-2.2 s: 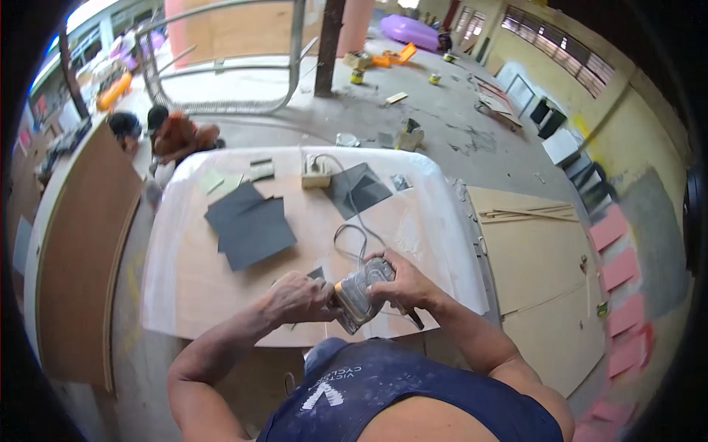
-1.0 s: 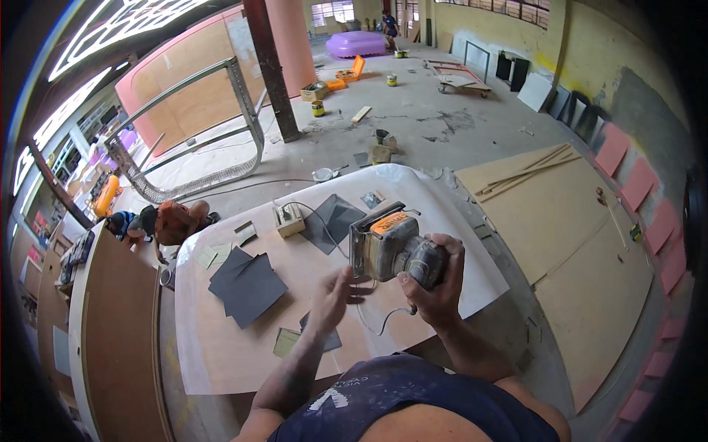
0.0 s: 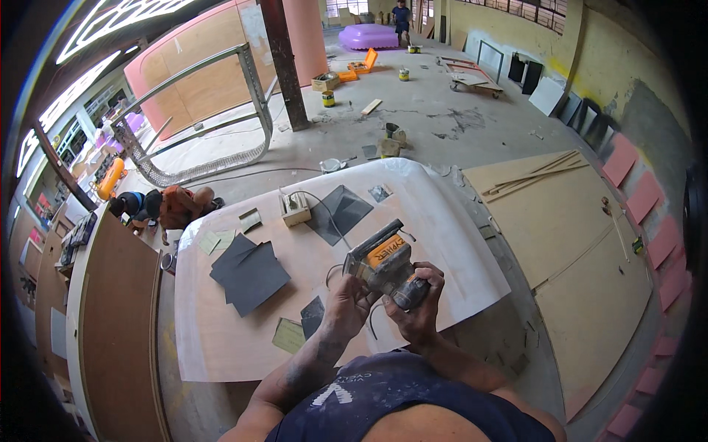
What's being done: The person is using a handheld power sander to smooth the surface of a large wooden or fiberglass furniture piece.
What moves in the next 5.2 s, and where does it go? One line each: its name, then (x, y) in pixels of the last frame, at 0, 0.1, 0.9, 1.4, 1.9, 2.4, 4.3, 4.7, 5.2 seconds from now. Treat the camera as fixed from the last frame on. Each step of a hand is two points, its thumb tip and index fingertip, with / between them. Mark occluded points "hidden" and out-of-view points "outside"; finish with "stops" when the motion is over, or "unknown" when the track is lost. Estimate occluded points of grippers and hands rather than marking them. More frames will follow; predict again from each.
orange and gray power sander: (386, 266) (386, 269) (388, 292) (374, 317) (382, 304) (381, 317) (387, 351) stops
worn green-backed sandpaper piece: hidden hidden (342, 299) (272, 320) (277, 420) (206, 437) hidden hidden hidden
dark gray sandpaper piece: (313, 323) (313, 323) (313, 323) (313, 323) (313, 323) (313, 323) (400, 315) (402, 319) (383, 310)
left hand: (356, 275)/(369, 265) (356, 278)/(368, 268) (350, 300)/(366, 303) (271, 324)/(276, 325) (294, 424)/(296, 425) (301, 398)/(304, 400) (376, 335)/(358, 338) (386, 346)/(371, 345) (389, 349)/(376, 342)
right hand: (387, 299)/(419, 272) (387, 300)/(418, 273) (408, 303)/(419, 270) (386, 322)/(391, 291) (390, 300)/(388, 273) (388, 318)/(389, 294) (407, 322)/(403, 326) (411, 326)/(408, 330) (397, 316)/(399, 320)

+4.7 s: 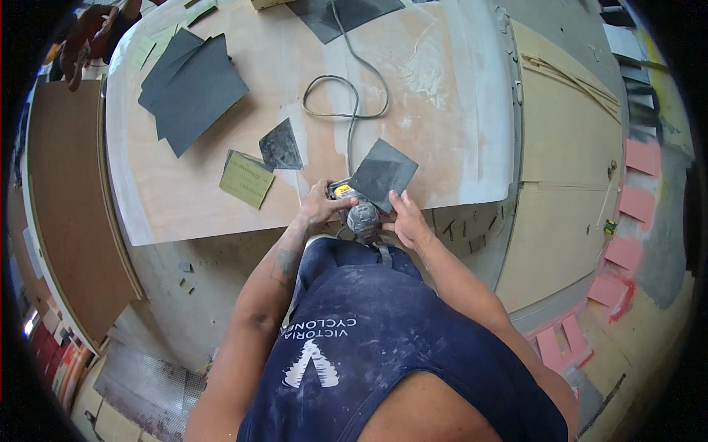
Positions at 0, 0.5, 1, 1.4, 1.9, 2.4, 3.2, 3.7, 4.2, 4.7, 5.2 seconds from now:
orange and gray power sander: (356, 210) (359, 214) (358, 221) (357, 223) (357, 221) (357, 221) (360, 224) (365, 226) (363, 225) stops
dark gray sandpaper piece: (383, 173) (362, 153) (356, 162) (352, 168) (353, 169) (348, 170) (351, 172) (359, 175) (355, 175) (347, 177) (349, 176)
left hand: (354, 202)/(336, 187) (357, 213)/(343, 190) (354, 225)/(344, 188) (351, 215)/(339, 190) (333, 198)/(331, 198) (330, 198)/(329, 201) (333, 202)/(328, 208) (338, 209)/(331, 209) (337, 208)/(331, 210) (331, 210)/(324, 215) (330, 211)/(326, 213)
right hand: (392, 192)/(385, 188) (379, 169)/(379, 173) (372, 182)/(374, 184) (371, 185)/(378, 186) (371, 187)/(380, 189) (369, 188)/(377, 192) (373, 189)/(381, 193) (379, 193)/(384, 197) (377, 192)/(380, 197) stops

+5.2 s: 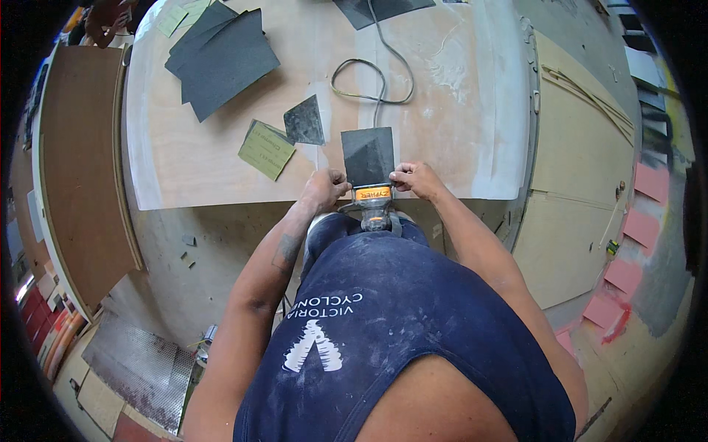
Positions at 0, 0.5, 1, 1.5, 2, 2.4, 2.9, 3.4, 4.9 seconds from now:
dark gray sandpaper piece: (368, 156) (372, 157) (372, 156) (379, 162) (377, 167) (380, 167) (377, 169) (379, 165) (374, 180)
left hand: (347, 187)/(343, 189) (351, 189)/(343, 190) (352, 188)/(342, 189) (365, 209)/(359, 185) (364, 214)/(359, 192) (362, 213)/(359, 191) (357, 211)/(355, 193) (358, 205)/(354, 193) (375, 224)/(364, 194)
right hand: (391, 174)/(393, 179) (396, 177)/(398, 182) (378, 175)/(378, 171) (383, 180)/(382, 177) (384, 184)/(386, 184) (384, 184)/(387, 186) (384, 186)/(389, 188) (385, 186)/(386, 185) (387, 206)/(371, 216)

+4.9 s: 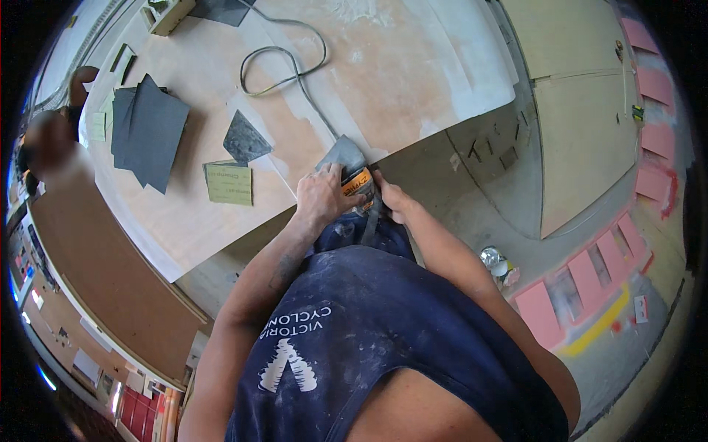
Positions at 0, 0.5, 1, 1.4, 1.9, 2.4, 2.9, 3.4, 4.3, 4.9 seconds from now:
orange and gray power sander: (356, 188) (324, 174) (315, 162) (315, 179) (311, 181) (328, 193) (332, 210) (331, 212) (337, 212) (338, 213)
dark gray sandpaper piece: (343, 156) (305, 151) (305, 136) (304, 157) (298, 162) (315, 164) (323, 184) (316, 188) (318, 191) (324, 192)
left hand: (365, 200)/(341, 174) (319, 199)/(303, 168) (317, 177)/(297, 147) (313, 195)/(297, 161) (309, 198)/(295, 167) (322, 202)/(314, 179) (305, 183)/(321, 193) (308, 197)/(315, 189) (317, 197)/(324, 186) (313, 201)/(322, 189)
right hand: (378, 170)/(370, 185) (372, 166)/(366, 160) (325, 195)/(334, 172) (346, 212)/(334, 183) (341, 149)/(342, 137) (325, 173)/(322, 169) (325, 196)/(320, 189) (324, 184)/(319, 186) (336, 186)/(328, 183) (335, 189)/(328, 186)

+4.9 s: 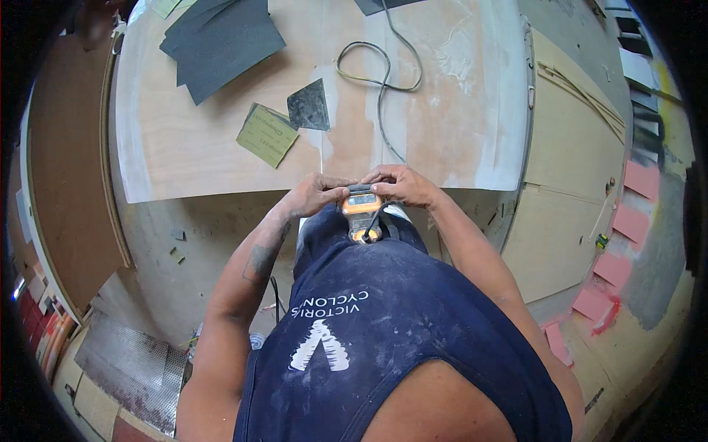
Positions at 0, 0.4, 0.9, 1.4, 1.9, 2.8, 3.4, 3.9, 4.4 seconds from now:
orange and gray power sander: (362, 211) (359, 213) (354, 212) (358, 208) (361, 213) (351, 218) (325, 180) (346, 169) (475, 183)
left hand: (347, 191)/(354, 185) (372, 164)/(368, 172) (371, 163)/(368, 181) (364, 173)/(350, 185) (368, 181)/(359, 188) (355, 186)/(351, 188) (329, 160)/(319, 160) (367, 158)/(361, 161) (382, 113)/(368, 110)
right hand: (372, 189)/(363, 185) (372, 192)/(364, 188) (366, 193)/(366, 171) (367, 201)/(357, 176) (370, 203)/(360, 179) (357, 194)/(350, 182) (331, 193)/(339, 154) (365, 210)/(336, 202) (496, 187)/(492, 168)

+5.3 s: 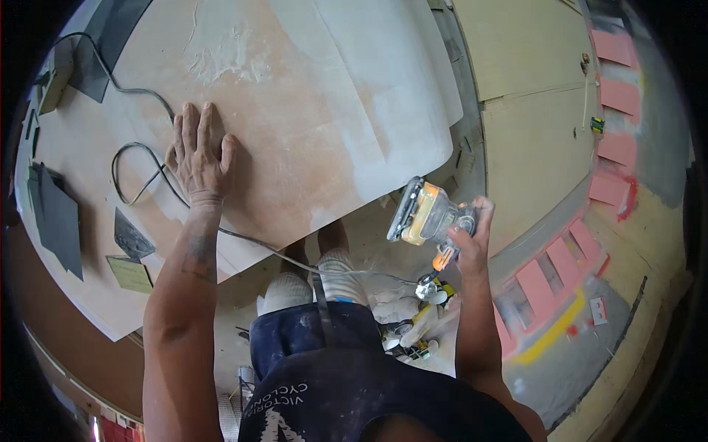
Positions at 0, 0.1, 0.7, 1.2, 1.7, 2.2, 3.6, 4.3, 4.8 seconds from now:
orange and gray power sander: (431, 218) (430, 213) (383, 179) (356, 113) (347, 119) (342, 148) (384, 139) (372, 158) (339, 42)
right hand: (453, 228)/(474, 205) (444, 226)/(470, 202) (387, 200)/(404, 154) (368, 128)/(375, 77) (363, 146)/(358, 98) (348, 177)/(349, 130) (398, 156)/(403, 112) (384, 168)/(387, 124) (350, 56)/(359, 1)

